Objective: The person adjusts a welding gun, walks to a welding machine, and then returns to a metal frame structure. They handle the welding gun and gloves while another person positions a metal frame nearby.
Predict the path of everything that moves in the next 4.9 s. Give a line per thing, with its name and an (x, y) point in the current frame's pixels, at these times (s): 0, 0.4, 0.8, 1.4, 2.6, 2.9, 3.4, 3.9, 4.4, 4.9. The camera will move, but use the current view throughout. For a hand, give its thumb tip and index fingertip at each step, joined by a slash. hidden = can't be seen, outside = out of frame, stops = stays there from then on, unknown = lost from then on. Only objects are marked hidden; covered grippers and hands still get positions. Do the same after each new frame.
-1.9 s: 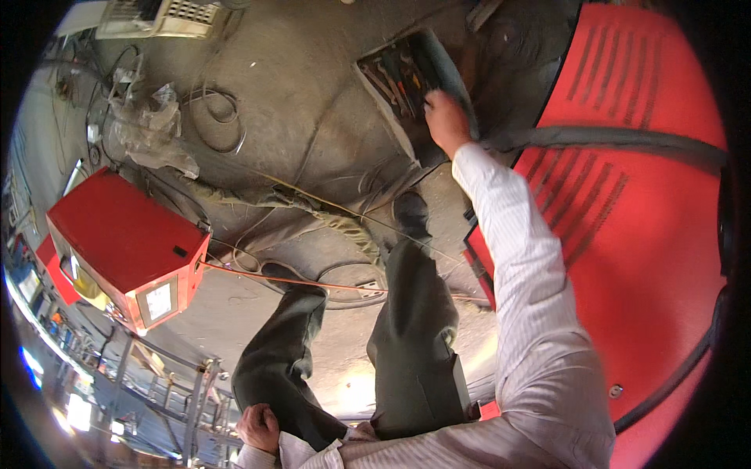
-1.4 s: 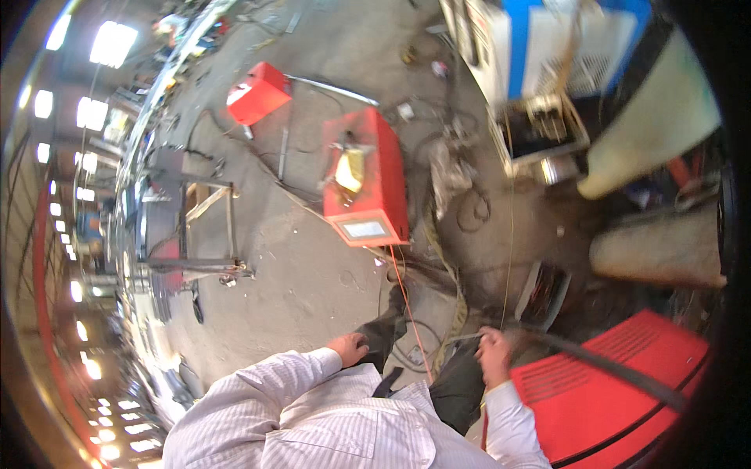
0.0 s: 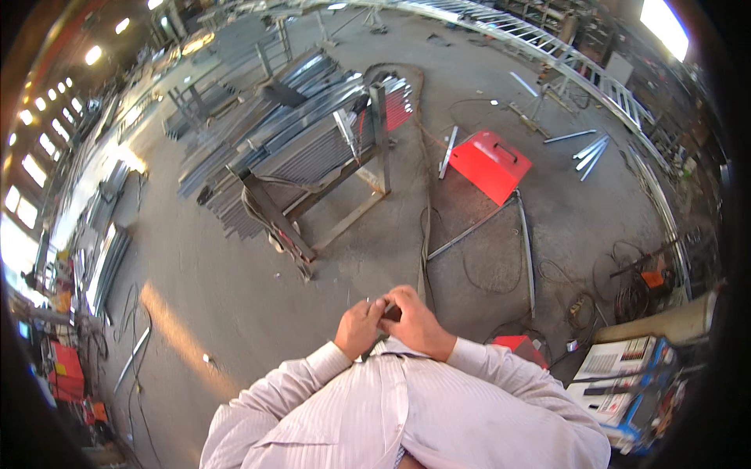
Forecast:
silver welding gun with black handle: (347, 127) (347, 127) (347, 127) (342, 140) (336, 96) (349, 106) (355, 124) (357, 120) (359, 116) (362, 108)
L-shaped metal hex key: (370, 303) (369, 224) (363, 197) (378, 188) hidden hidden hidden hidden hidden hidden
left hand: (381, 303)/(378, 309) (375, 221)/(381, 230) (360, 187)/(364, 190) (376, 177)/(375, 185) (318, 99)/(327, 103) (321, 112)/(331, 107) (325, 106)/(330, 101) (325, 105)/(326, 99) (330, 103)/(331, 97) (325, 94)/(328, 86)
right hand: (381, 323)/(383, 303) (394, 220)/(389, 208) (390, 127)/(387, 122) (361, 122)/(349, 123) (360, 76)/(346, 71) (372, 77)/(356, 75) (339, 113)/(340, 126) (329, 116)/(333, 128) (345, 104)/(347, 117) (349, 97)/(351, 107)

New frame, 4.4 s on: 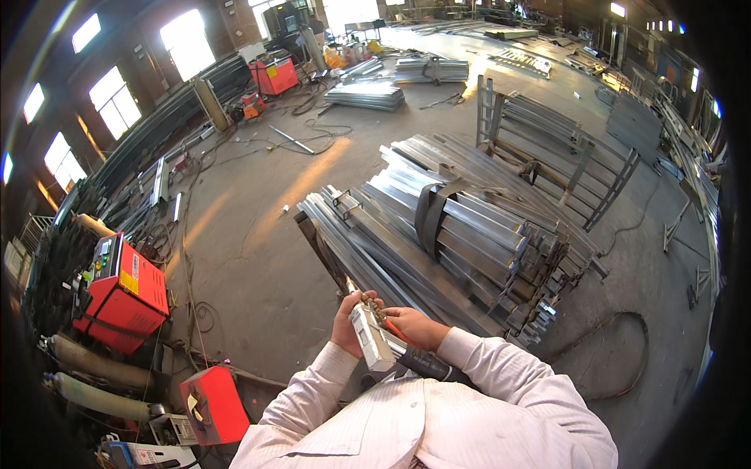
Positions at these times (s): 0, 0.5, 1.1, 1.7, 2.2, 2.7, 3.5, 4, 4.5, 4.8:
silver welding gun with black handle: (371, 335) (371, 340) (361, 352) (363, 357) (366, 359) (367, 363) (368, 372) (368, 366) (365, 370) (363, 372)
L-shaped metal hex key: hidden hidden (404, 311) (391, 323) (389, 323) (375, 323) (373, 333) (374, 326) (393, 323) (397, 337)
left hand: (355, 293)/(373, 294) (353, 284)/(379, 285) (344, 287)/(370, 291) (343, 290)/(369, 292) (344, 290)/(371, 292) (338, 291)/(370, 294) (330, 300)/(366, 300) (340, 303)/(366, 298) (343, 303)/(367, 307) (346, 303)/(368, 308)
right hand: (379, 315)/(372, 320) (385, 320)/(380, 324) (427, 329)/(420, 327) (414, 339)/(409, 335) (404, 334)/(405, 330) (383, 331)/(389, 328) (387, 329)/(378, 322) (379, 323)/(372, 312) (384, 319)/(383, 315) (387, 333)/(388, 341)

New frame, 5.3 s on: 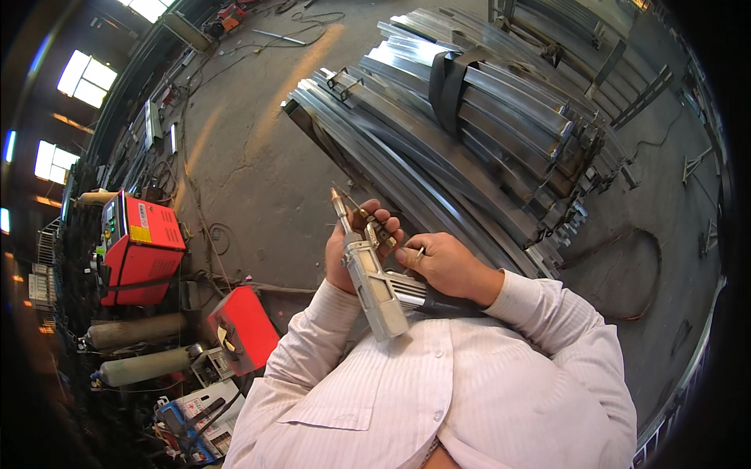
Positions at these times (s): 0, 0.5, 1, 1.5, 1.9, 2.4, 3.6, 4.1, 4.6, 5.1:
L-shaped metal hex key: (420, 253) (418, 251) (414, 251) (415, 254) (418, 251) (404, 207) (372, 231) (371, 233) hidden hidden
left hand: (342, 207)/(372, 201) (329, 198)/(364, 184) (326, 197)/(361, 190) (323, 197)/(359, 193) (323, 196)/(354, 196) (323, 197)/(353, 197) (327, 191)/(355, 192) (326, 192)/(354, 193) (335, 183)/(363, 187) (324, 183)/(353, 186)
right hand: (396, 252)/(403, 266) (396, 247)/(404, 259) (395, 247)/(402, 259) (394, 250)/(400, 261) (400, 252)/(404, 248) (418, 229)/(412, 220) (394, 239)/(392, 233) (382, 242)/(394, 244) (380, 240)/(379, 230) (372, 236)/(367, 224)

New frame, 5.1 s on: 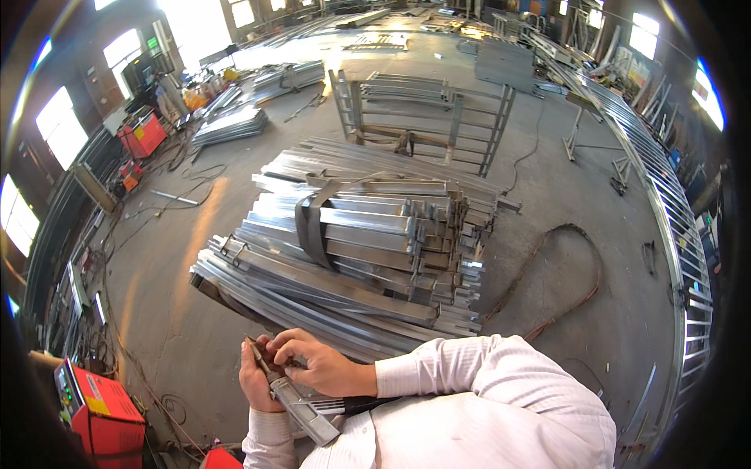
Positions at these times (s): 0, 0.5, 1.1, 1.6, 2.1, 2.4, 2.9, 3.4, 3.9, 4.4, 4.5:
right hand: (288, 372)/(279, 365) (296, 375)/(294, 366) (299, 367)/(300, 361) (306, 375)/(300, 368) (308, 372)/(302, 368) (303, 379)/(301, 371) stops

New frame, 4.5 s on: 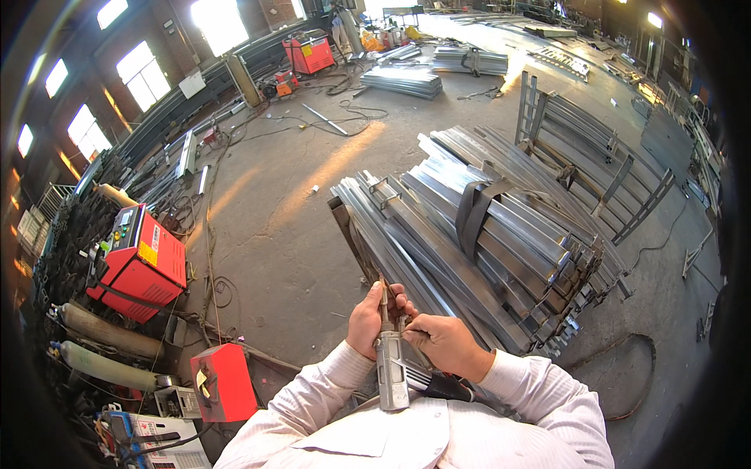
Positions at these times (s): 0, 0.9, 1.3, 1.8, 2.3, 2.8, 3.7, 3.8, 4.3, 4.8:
silver welding gun with black handle: (391, 371) (392, 368) (399, 356) (397, 358) (396, 355) (397, 351) (425, 329) (430, 322) (482, 271) (481, 267)
L-shaped metal hex key: (417, 332) (417, 330) (425, 318) (427, 317) (422, 314) (421, 307) hidden hidden hidden hidden
right hand: (405, 338)/(409, 334) (406, 335)/(411, 332) (411, 325)/(415, 322) (415, 323)/(418, 319) (414, 317)/(419, 316) (415, 314)/(421, 312) (462, 381)/(471, 354) (465, 376)/(475, 353) (516, 330)/(509, 335) (523, 317)/(512, 321)

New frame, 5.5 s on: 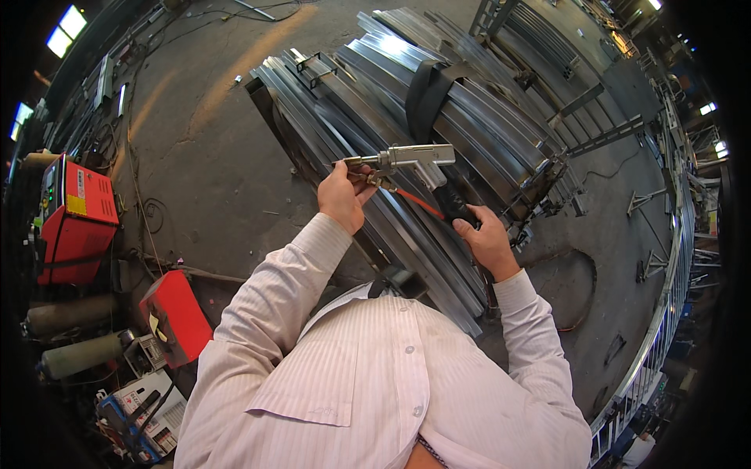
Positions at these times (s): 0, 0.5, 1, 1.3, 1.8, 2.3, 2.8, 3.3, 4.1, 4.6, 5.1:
silver welding gun with black handle: (419, 157) (421, 158) (426, 154) (425, 155) (422, 157) (409, 164) (386, 179) (381, 185) (381, 186) (369, 188) (369, 188)
L-shaped metal hex key: hidden hidden hidden hidden hidden hidden hidden hidden (453, 230) (414, 194) (293, 240)
left hand: (339, 161)/(357, 162) (347, 164)/(361, 162) (352, 160)/(361, 160) (350, 159)/(356, 161) (350, 165)/(356, 165) (344, 171)/(353, 174) (327, 195)/(338, 196) (328, 206)/(335, 204) (337, 212)/(343, 210) (327, 228)/(334, 226) (297, 264)/(306, 253)
right hand: (458, 222)/(467, 208) (458, 221)/(468, 208) (460, 219)/(473, 208) (458, 220)/(471, 208) (453, 222)/(467, 210) (445, 225)/(465, 206) (430, 238)/(443, 222) (428, 241)/(439, 223) (450, 234)/(466, 212) (405, 220)/(407, 199) (298, 244)/(291, 229)

